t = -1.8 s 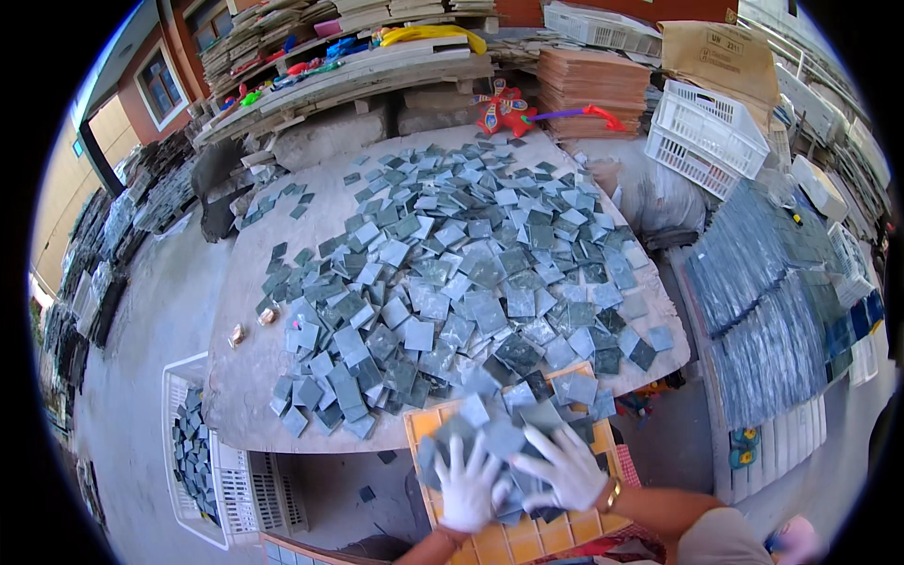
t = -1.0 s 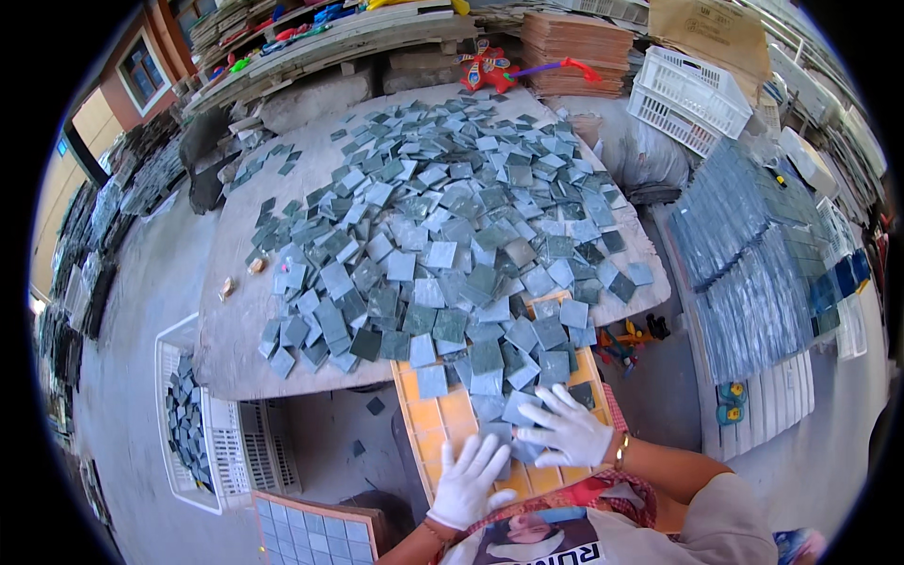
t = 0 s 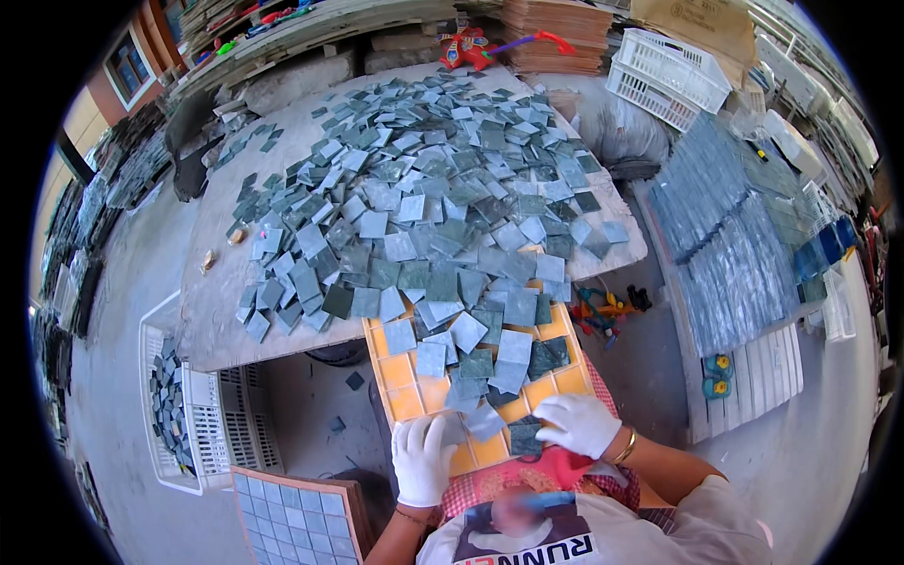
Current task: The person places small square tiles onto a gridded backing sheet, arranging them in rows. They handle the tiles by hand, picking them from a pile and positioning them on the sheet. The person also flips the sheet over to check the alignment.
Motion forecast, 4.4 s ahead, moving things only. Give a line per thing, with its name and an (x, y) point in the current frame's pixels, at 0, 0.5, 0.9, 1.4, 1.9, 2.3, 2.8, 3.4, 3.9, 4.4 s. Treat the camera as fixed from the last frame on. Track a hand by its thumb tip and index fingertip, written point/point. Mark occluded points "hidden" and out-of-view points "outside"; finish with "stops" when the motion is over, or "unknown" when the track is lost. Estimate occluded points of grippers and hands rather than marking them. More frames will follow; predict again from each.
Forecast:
dark green square tile: (525, 435) (526, 401) (526, 397) (545, 384) (582, 407) (579, 414) stops
gray square tile: (452, 427) (450, 428) (443, 428) (443, 428) (443, 428) (443, 428) (443, 428) (436, 429) (455, 452) (455, 455)
mottled green square tile: (483, 421) (483, 421) (483, 421) (483, 421) (483, 421) (483, 421) (483, 421) (538, 402) (550, 408) (542, 415)
left hand: (452, 449)/(441, 422) (466, 448)/(448, 412) (507, 433)/(515, 392) (510, 411)/(518, 393) (394, 463)/(396, 456) (423, 484)/(412, 452) (404, 457)/(395, 439) (422, 430)/(423, 418) (442, 447)/(447, 430) (464, 470)/(457, 434)
right hand: (542, 437)/(540, 413) (532, 392)/(538, 382) (536, 414)/(531, 379) (553, 383)/(546, 372) (585, 422)/(582, 397) (586, 428)/(581, 402) (531, 449)/(538, 419) (547, 397)/(537, 384) (563, 396)/(550, 388) (557, 403)/(545, 396)

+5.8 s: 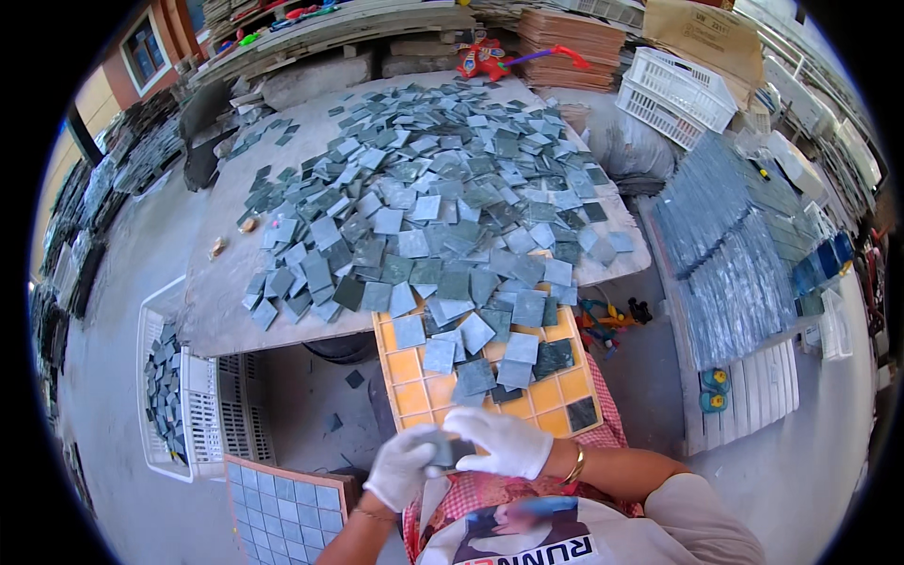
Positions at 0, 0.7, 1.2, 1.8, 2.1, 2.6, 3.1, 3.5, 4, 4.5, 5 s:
gray-green square tile: (521, 349) (555, 390) (553, 426) stops
gray-green square tile: (476, 376) (476, 376) (477, 375) (454, 426) (462, 431) (491, 435) stops
dark green square tile: hidden hidden (541, 361) (531, 359) (528, 403) hidden hidden hidden hidden hidden hidden
blue-gray square tile: (514, 373) (514, 373) (514, 373) (514, 373) (514, 373) (515, 373) (526, 356) hidden hidden hidden hidden
gray-green square tile: (528, 309) (528, 309) (528, 309) (528, 309) (528, 309) (528, 309) (528, 309) (528, 309) (536, 333) (522, 434) (526, 433)
blue-gray and green square tile: hidden hidden hidden (470, 388) (470, 388) (470, 388) (470, 388) (470, 388) (471, 387) (458, 427) (454, 417)
left hand: (430, 445)/(435, 429) (469, 411)/(464, 380) (474, 394)/(463, 361) (431, 430)/(450, 428) (439, 429)/(456, 426) (481, 444)/(479, 422) (490, 463)/(490, 429) (491, 465)/(491, 430) (482, 405)/(456, 376) (451, 448)/(448, 412) (434, 418)/(445, 412)
right hand: (460, 459)/(451, 422) (557, 378)/(551, 373) (563, 442)/(552, 415) (544, 345)/(537, 345) (537, 384)/(527, 382) (530, 385)/(528, 356) (538, 350)/(525, 344) (553, 315)/(558, 276) (546, 324)/(534, 321) (526, 437)/(520, 420) (524, 420)/(520, 395)

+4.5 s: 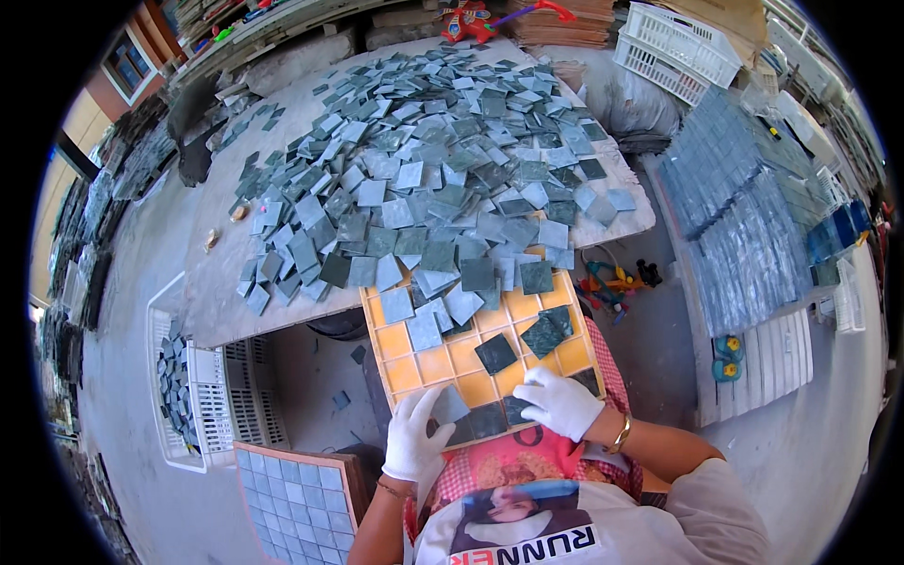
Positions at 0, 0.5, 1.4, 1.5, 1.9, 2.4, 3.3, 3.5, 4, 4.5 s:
blue-gray and green square tile: (449, 405) (447, 394) (416, 407) (417, 406) (408, 406) stops
blackish green square tile: (494, 355) (494, 355) (494, 346) (501, 315) (509, 306) (518, 296) stops
dark green square tile: hidden hidden (443, 257) (443, 257) (443, 253) (481, 345) (476, 387) stops
dark green square tile: hidden hidden hidden hidden hidden (420, 242) (449, 396) stops
left hand: (447, 426)/(441, 389) (428, 396)/(440, 389) (423, 425)/(414, 392) (423, 424)/(413, 394) (420, 341)/(412, 323) (427, 271)/(424, 230) (458, 406)/(445, 382) (489, 437)/(463, 387) (478, 426)/(450, 378) (447, 426)/(431, 394)
right hand: (524, 412)/(518, 395) (520, 395)/(515, 369) (502, 366)/(500, 328) (507, 337)/(506, 298) (450, 273)/(453, 245) (490, 365)/(483, 330) (509, 415)/(505, 401) (504, 417)/(504, 407) (495, 411)/(499, 403) (503, 415)/(490, 393)

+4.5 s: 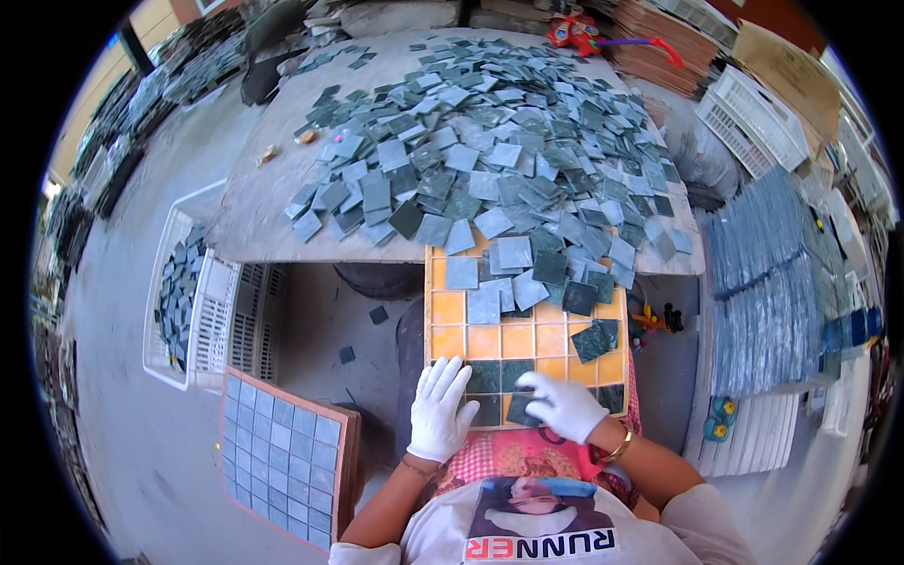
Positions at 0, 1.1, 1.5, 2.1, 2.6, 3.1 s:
left hand: (472, 404)/(468, 368) (472, 401)/(472, 371) (512, 429)/(515, 373) (467, 405)/(469, 372) (499, 423)/(504, 388) (490, 414)/(503, 380)
right hand: (530, 407)/(523, 382) (521, 417)/(531, 412) (555, 372)/(563, 372) (520, 412)/(526, 396) (520, 423)/(526, 397) (518, 402)/(524, 386)

